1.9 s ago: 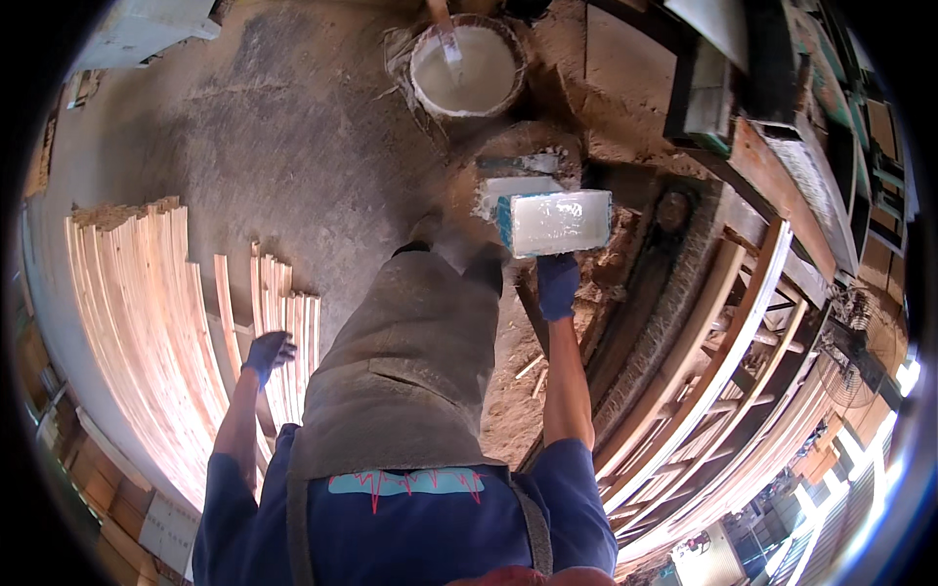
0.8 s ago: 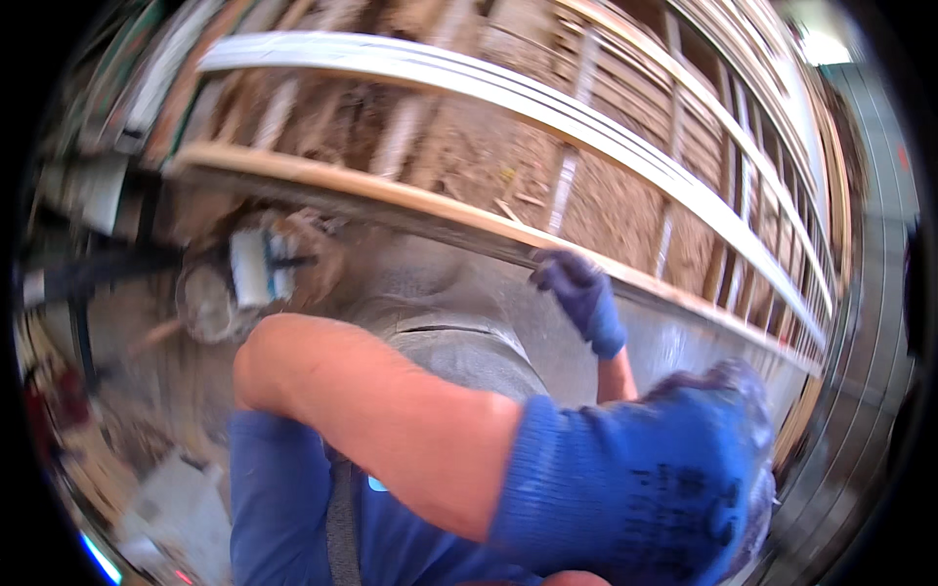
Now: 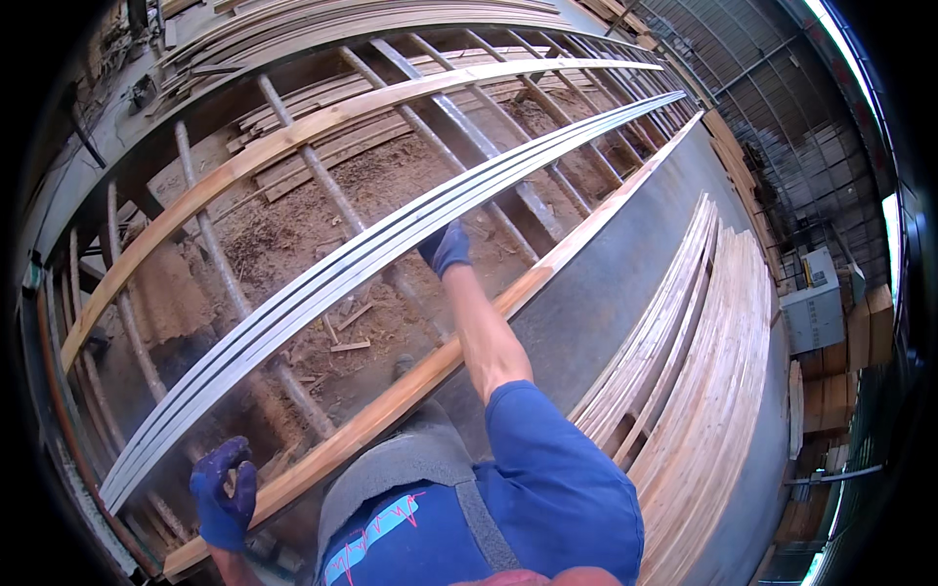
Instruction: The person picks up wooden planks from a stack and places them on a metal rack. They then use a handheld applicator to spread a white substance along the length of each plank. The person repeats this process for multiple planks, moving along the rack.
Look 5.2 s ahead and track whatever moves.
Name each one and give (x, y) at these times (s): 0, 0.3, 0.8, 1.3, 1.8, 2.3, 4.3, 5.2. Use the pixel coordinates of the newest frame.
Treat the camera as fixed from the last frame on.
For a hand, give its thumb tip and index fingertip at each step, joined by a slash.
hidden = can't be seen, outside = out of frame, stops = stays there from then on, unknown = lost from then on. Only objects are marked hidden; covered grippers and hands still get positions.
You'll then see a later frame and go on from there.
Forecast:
single long glue-coated plank: (425, 231) (446, 244) (469, 243) (487, 226) (481, 237) (486, 199) (386, 96) (386, 96)
bunch of three glue-coated planks: (413, 215) (413, 215) (413, 215) (413, 215) (413, 215) (413, 215) (465, 170) (452, 150)
left hand: (246, 470)/(240, 451) (233, 405)/(229, 388) (255, 400)/(251, 427) (246, 411)/(245, 430) (232, 439)/(228, 455) (209, 440)/(205, 459) (159, 441)/(182, 408) (155, 407)/(179, 388)
right hand: (446, 211)/(431, 204) (462, 232)/(452, 236) (478, 232)/(463, 234) (514, 208)/(513, 202) (438, 240)/(455, 249) (436, 194)/(460, 207) (493, 183)/(459, 177) (475, 151)/(457, 159)

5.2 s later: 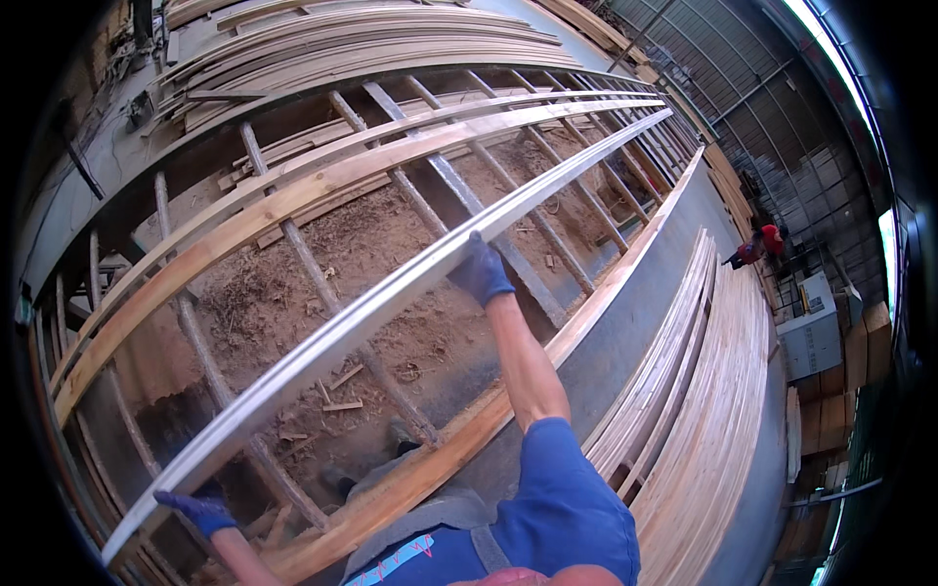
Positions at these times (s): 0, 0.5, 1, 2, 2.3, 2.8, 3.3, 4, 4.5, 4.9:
bunch of three glue-coated planks: (447, 252) (411, 234) (255, 361) (355, 238) stops
thick bundle of long wooden planks: hidden hidden hidden hidden hidden (635, 506) (635, 506) (635, 506) (635, 506) outside
left hand: (155, 495)/(174, 468) (124, 433)/(145, 416) (162, 437)/(198, 437) outside/(297, 583) outside outside outside outside outside outside
right hand: (473, 231)/(453, 236) (425, 216)/(414, 232) (454, 228)/(443, 239) (323, 267)/(326, 255) (203, 479)/(195, 467) outside outside outside outside outside

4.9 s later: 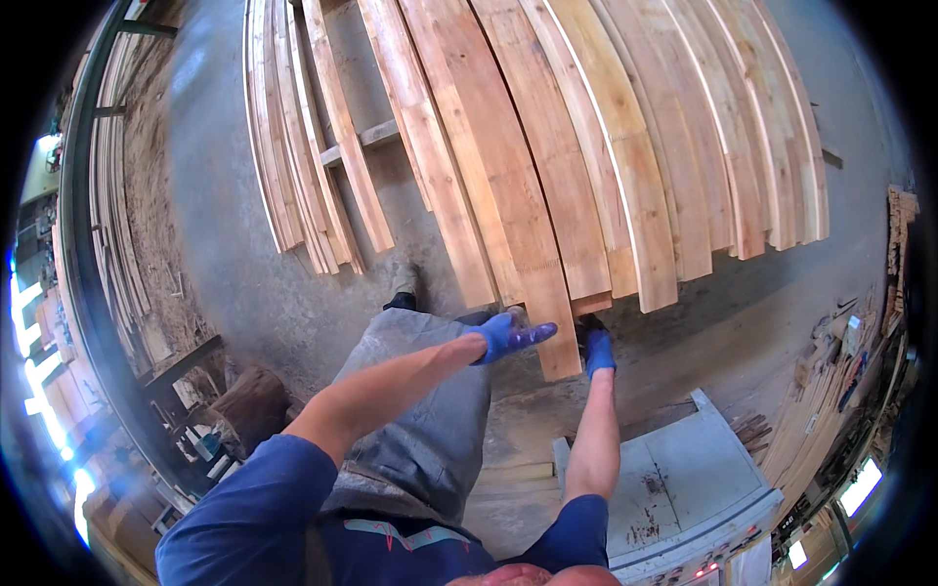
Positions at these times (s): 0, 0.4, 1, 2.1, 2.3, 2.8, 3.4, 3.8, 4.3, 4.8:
thick bundle of long wooden planks: (462, 73) (448, 68) (372, 3) (114, 180) (110, 206) (103, 209) (82, 281) (107, 291) (89, 367) (107, 353)
left hand: (548, 334)/(529, 316) (547, 330)/(542, 313) (406, 287)/(442, 308) (163, 297)/(179, 288) (144, 331)/(159, 324) (125, 350)/(139, 351) (114, 416)/(122, 417) (125, 412)/(133, 420) (91, 396)/(94, 399) (112, 382)/(108, 400)
right hand: (586, 319)/(579, 319) (561, 305)/(553, 303) (522, 319)/(507, 310) (176, 321)/(180, 328) (155, 298)/(163, 310) (112, 254)/(117, 255) (88, 364)/(92, 368) (73, 367)/(71, 362) (84, 369)/(84, 371) (96, 363)/(98, 356)

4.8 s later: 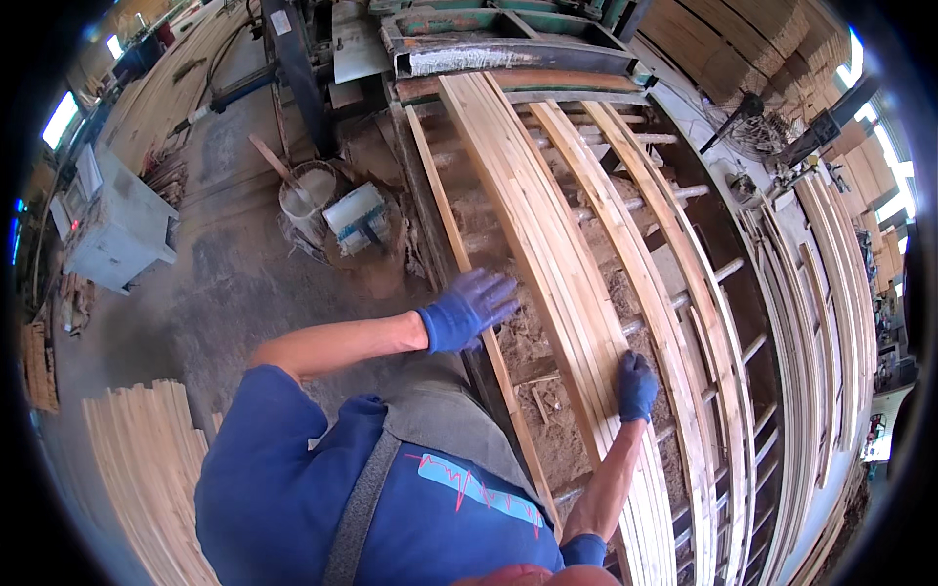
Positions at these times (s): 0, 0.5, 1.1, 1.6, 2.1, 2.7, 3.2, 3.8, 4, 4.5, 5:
teal box-shaped glue applicator: (356, 214) (356, 214) (356, 214) (356, 214) (356, 214) (356, 214) (356, 214) (356, 214) (357, 224) (371, 171) (576, 424)
thick bundle of long wooden planks: (598, 366) (540, 363) (514, 277) (514, 297) (536, 315) (551, 371) (562, 381) (546, 275) stops
left hand: (478, 349)/(518, 302) (473, 317)/(476, 272) (414, 90)/(413, 81) (430, 87)/(432, 83) (460, 108)/(442, 113) (526, 211)/(538, 185) (529, 218)/(538, 192) (262, 363)/(270, 371) (246, 438)/(251, 443) (277, 346)/(287, 354) (314, 387)/(317, 398)
right hand: (630, 355)/(629, 363) (591, 382)/(594, 396) (566, 293)/(560, 294) (536, 290)/(526, 293) (571, 280)/(565, 289) (565, 278)/(569, 286) (514, 320)/(558, 294) (379, 237)/(387, 232) (364, 238)/(372, 244) (382, 208)/(394, 208) (594, 460)/(585, 471)

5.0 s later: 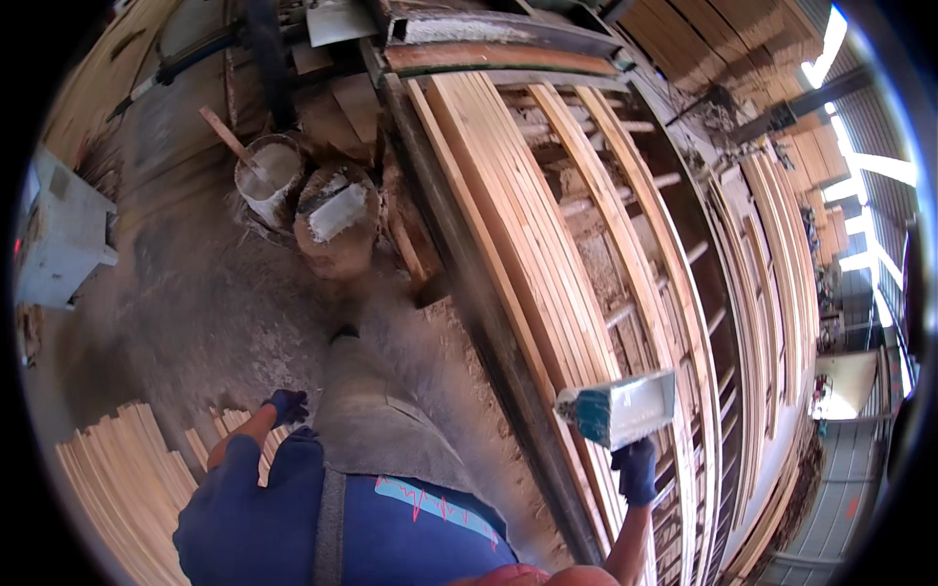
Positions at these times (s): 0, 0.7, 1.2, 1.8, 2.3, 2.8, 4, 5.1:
teal box-shaped glue applicator: (620, 409) (487, 51) (533, 194) (559, 310) (429, 43) (474, 49) (649, 452) outside
left hand: (304, 393)/(308, 402) (278, 378)/(288, 388) (290, 349)/(299, 357) (307, 371)/(314, 380) (275, 343)/(284, 350) (294, 343)/(303, 350) (623, 532)/(634, 503) outside
right hand: (626, 433)/(617, 443) (494, 78)/(496, 89) (552, 243)/(552, 249) (566, 350)/(573, 351) (440, 61)/(442, 78) (480, 71)/(481, 79) (639, 458)/(631, 458) outside/(652, 585)

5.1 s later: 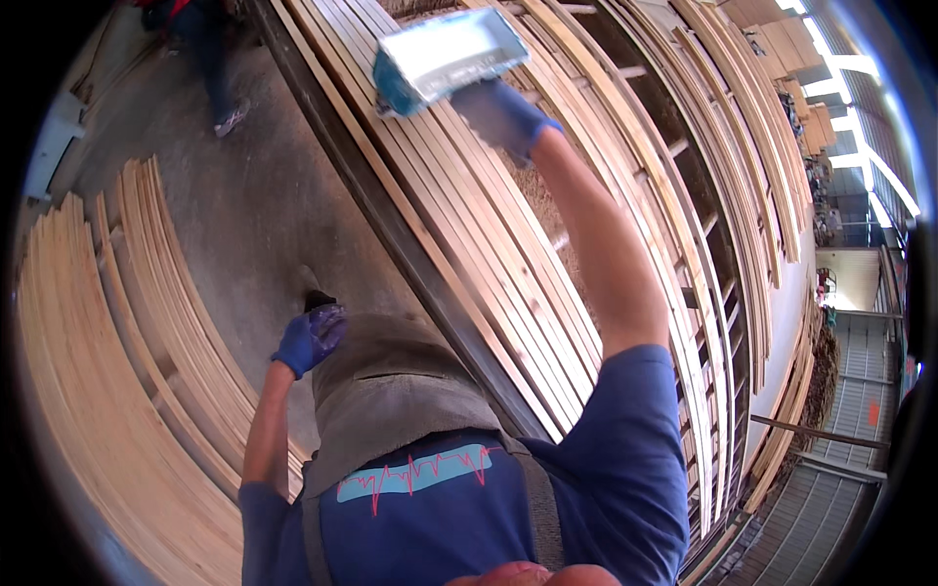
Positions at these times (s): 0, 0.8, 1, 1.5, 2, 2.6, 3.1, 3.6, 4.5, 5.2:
teal box-shaped glue applicator: (448, 60) (642, 400) (659, 443) (674, 515) (674, 538) (679, 558) (679, 568) (681, 569) (682, 575) (678, 583)
left hand: (342, 329)/(340, 315) (415, 507)/(418, 506) (448, 519)/(449, 516) (510, 550)/(510, 547) (540, 574)/(538, 572) outside outside outside (665, 577)/(667, 575) (663, 578)/(665, 577)
right hand: (460, 110)/(455, 114) (635, 423)/(629, 417) (648, 458)/(643, 450) (669, 525)/(671, 516) (668, 543)/(666, 539) (675, 561)/(676, 557) (675, 573)/(679, 569) (678, 573)/(678, 570) (679, 579)/(680, 575) outside

